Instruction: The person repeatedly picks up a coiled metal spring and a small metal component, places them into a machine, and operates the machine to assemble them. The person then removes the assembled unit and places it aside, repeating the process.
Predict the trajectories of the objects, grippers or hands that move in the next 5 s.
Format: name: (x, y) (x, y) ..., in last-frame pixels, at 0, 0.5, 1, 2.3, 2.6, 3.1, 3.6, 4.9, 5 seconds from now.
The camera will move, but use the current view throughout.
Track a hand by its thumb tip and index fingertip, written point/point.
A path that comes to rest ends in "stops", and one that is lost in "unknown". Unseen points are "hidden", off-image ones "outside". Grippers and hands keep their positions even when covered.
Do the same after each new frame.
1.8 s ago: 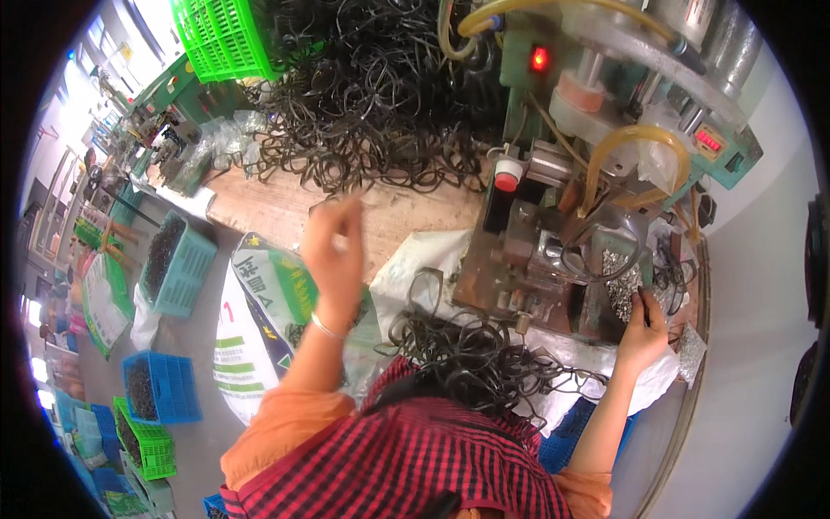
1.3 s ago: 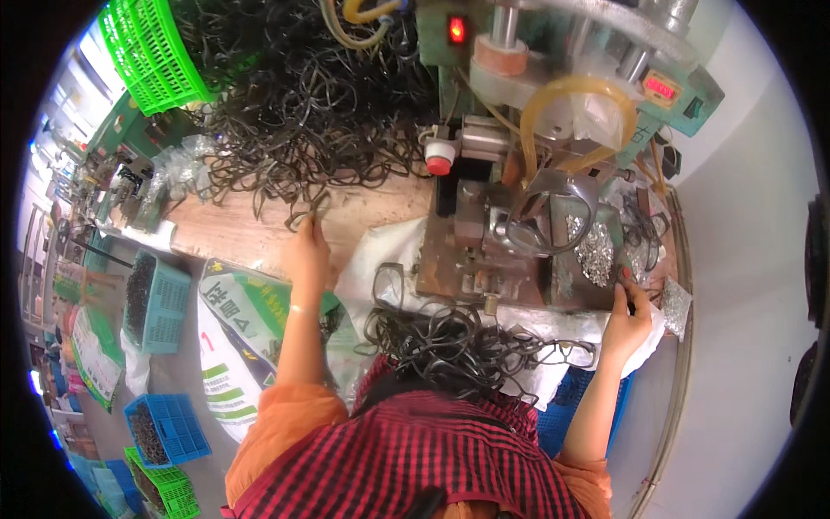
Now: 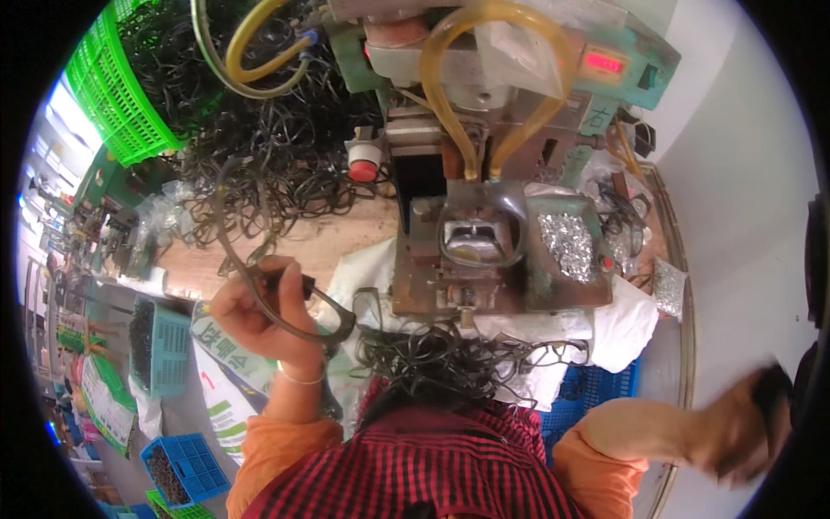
black eyeglass frame: (266, 279) (314, 284) (372, 186) (506, 213) (509, 213) (509, 213) (470, 212) hidden hidden
black eyeglass frame: hidden hidden hidden hidden hidden (254, 252) (391, 241) (483, 221) (483, 221)
left hand: (290, 268)/(253, 283) (328, 290)/(311, 283) (376, 242)/(382, 231) (453, 264)/(465, 250) (231, 292)/(229, 283) (241, 263)/(252, 252) (396, 283)/(404, 289) (384, 271)/(393, 260) (266, 250)/(272, 236)

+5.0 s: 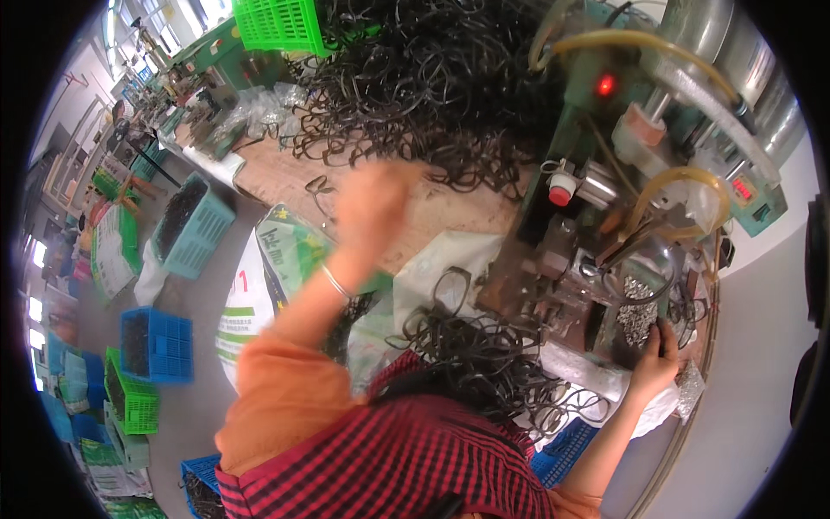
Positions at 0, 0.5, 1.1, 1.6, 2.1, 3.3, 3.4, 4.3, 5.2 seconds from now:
black eyeglass frame: (635, 267) (635, 267) (627, 261) (644, 296) hidden hidden hidden hidden hidden
black eyeglass frame: hidden (330, 212) (361, 191) (356, 284) (597, 243) (628, 278) (628, 278) hidden hidden
black eyeglass frame: hidden hidden hidden hidden hidden (316, 147) (330, 147) (538, 281) (641, 263)
left hand: (402, 183)/(418, 173) (324, 171)/(332, 168) (347, 186)/(360, 179) (380, 226)/(404, 220) (571, 269)/(600, 270) (324, 156)/(318, 154) (340, 170)/(337, 167) (459, 251)/(467, 255) (494, 260)/(509, 254)
right hand: (657, 330)/(661, 322) (655, 356)/(661, 348) (610, 266)/(629, 250) (597, 290)/(626, 246) (635, 331)/(644, 329) (654, 338)/(660, 331) (653, 359)/(658, 353) (604, 282)/(621, 247) (655, 310)/(663, 301)

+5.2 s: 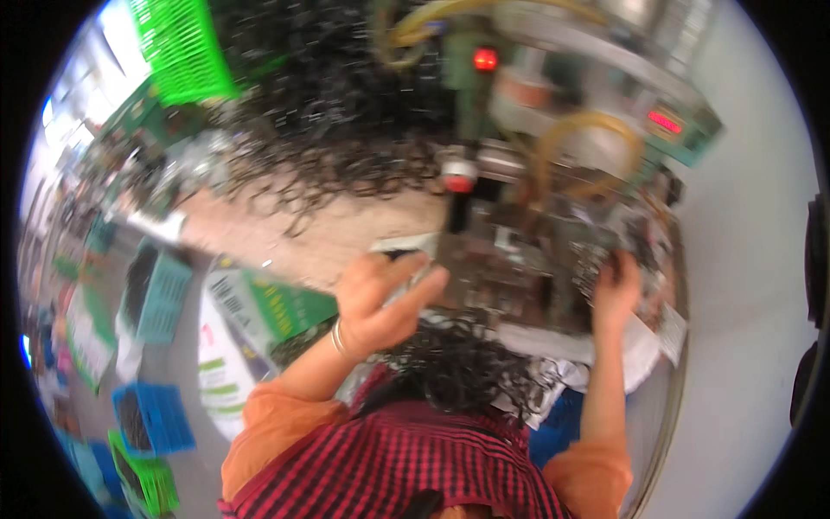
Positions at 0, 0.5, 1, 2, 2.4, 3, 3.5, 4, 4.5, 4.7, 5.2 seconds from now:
black eyeglass frame: (571, 223) (571, 223) (540, 227) hidden hidden hidden hidden hidden hidden hidden hidden
black eyeglass frame: hidden (270, 194) (486, 267) (542, 224) (547, 233) (547, 233) (547, 233) (543, 219) hidden hidden hidden
black eyeglass frame: hidden hidden hidden hidden hidden hidden hidden (287, 214) (208, 361) (423, 201) (528, 225)
left hand: (414, 262)/(424, 253) (271, 204)/(267, 202) (453, 306)/(460, 308) (489, 257)/(516, 255) (482, 278)/(506, 266) (340, 277)/(345, 276) (304, 219)/(288, 219) (283, 201)/(285, 214) (226, 315)/(217, 311) (426, 248)/(425, 255) (504, 252)/(523, 245)
right hand: (609, 264)/(615, 253) (616, 278)/(621, 271) (555, 239)/(563, 224) (592, 266)/(600, 263) (609, 263)/(614, 261) (601, 260)/(605, 256) (587, 277)/(592, 263) (533, 225)/(544, 198) (605, 300)/(613, 291) (587, 291)/(601, 285) (573, 259)/(578, 246)

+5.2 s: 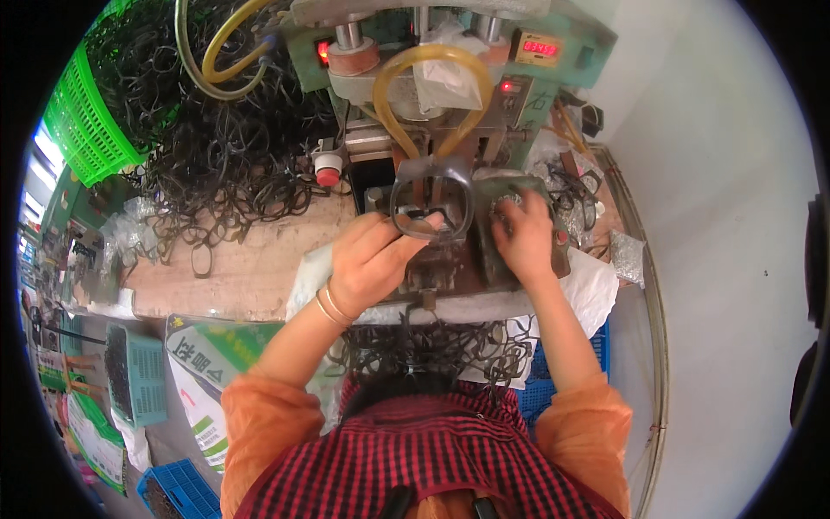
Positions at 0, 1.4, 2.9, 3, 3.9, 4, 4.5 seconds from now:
black eyeglass frame: hidden (339, 200) (260, 180) (255, 165) (431, 190) (434, 201) (439, 204)
left hand: (416, 233)/(430, 221) (351, 257)/(359, 250) (291, 225)/(274, 200) (299, 212)/(282, 187) (409, 237)/(426, 225) (410, 242)/(426, 231) (268, 248)/(268, 240)
right hand: (502, 220)/(504, 206) (447, 207)/(462, 181) (463, 202)/(463, 193) (452, 204)/(452, 193) (521, 217)/(527, 209) (527, 215)/(530, 211) (530, 217)/(534, 212)

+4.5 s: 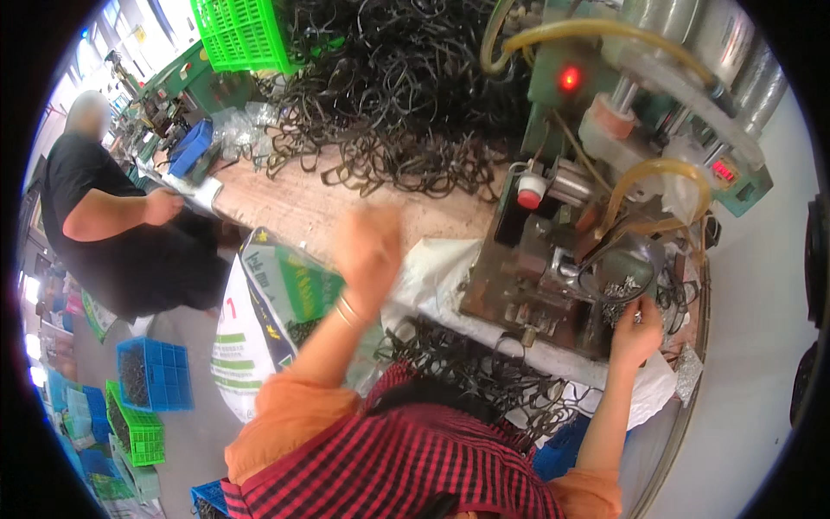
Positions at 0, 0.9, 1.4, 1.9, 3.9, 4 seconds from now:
black eyeglass frame: (616, 269) (616, 269) (605, 238) hidden hidden hidden
black eyeglass frame: hidden (461, 246) (464, 319) (600, 232) (599, 215) (606, 196)
left hand: (404, 217)/(409, 210) (445, 280)/(450, 279) (444, 273)/(437, 268) (544, 263)/(571, 264) (510, 278)/(500, 265) (477, 269)/(471, 249)
right hand: (634, 297)/(639, 294) (613, 289)/(625, 269) (584, 253)/(604, 230) (623, 308)/(634, 302) (583, 259)/(602, 233) (586, 256)/(605, 230)

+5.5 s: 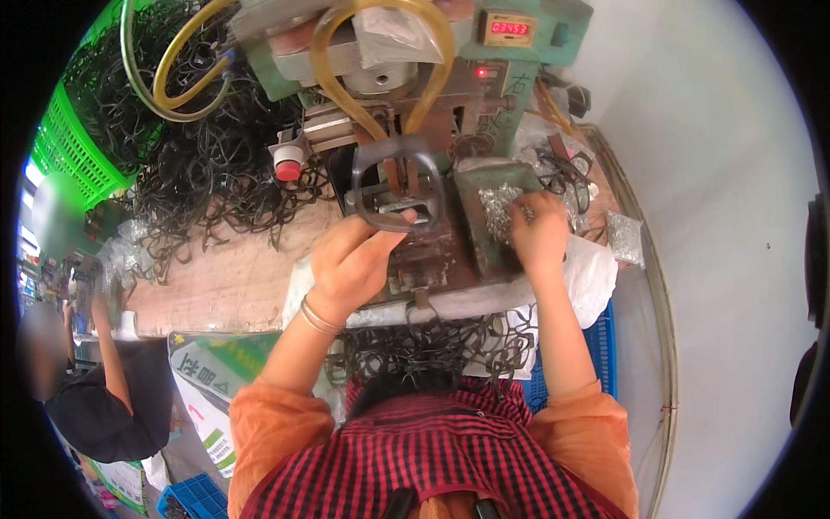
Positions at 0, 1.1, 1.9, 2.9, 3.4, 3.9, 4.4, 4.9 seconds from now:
black eyeglass frame: (397, 186) (442, 197) (407, 168) hidden hidden hidden hidden hidden
black eyeglass frame: hidden (274, 237) (292, 300) (428, 201) (410, 201) (410, 201) (399, 152) hidden
black eyeglass frame: hidden hidden hidden hidden (252, 203) (254, 249) (302, 251) (402, 175)
left hand: (390, 233)/(407, 220) (288, 239)/(282, 238) (229, 305)/(227, 297) (396, 253)/(415, 232) (247, 219)/(237, 192) (266, 244)/(251, 231) (295, 249)/(281, 232) (380, 230)/(394, 211)
right hand: (518, 210)/(522, 204) (558, 244)/(559, 235) (422, 197)/(435, 165) (527, 204)/(531, 200) (519, 208)/(519, 200) (496, 229)/(497, 211) (417, 200)/(430, 166) (510, 219)/(516, 204)

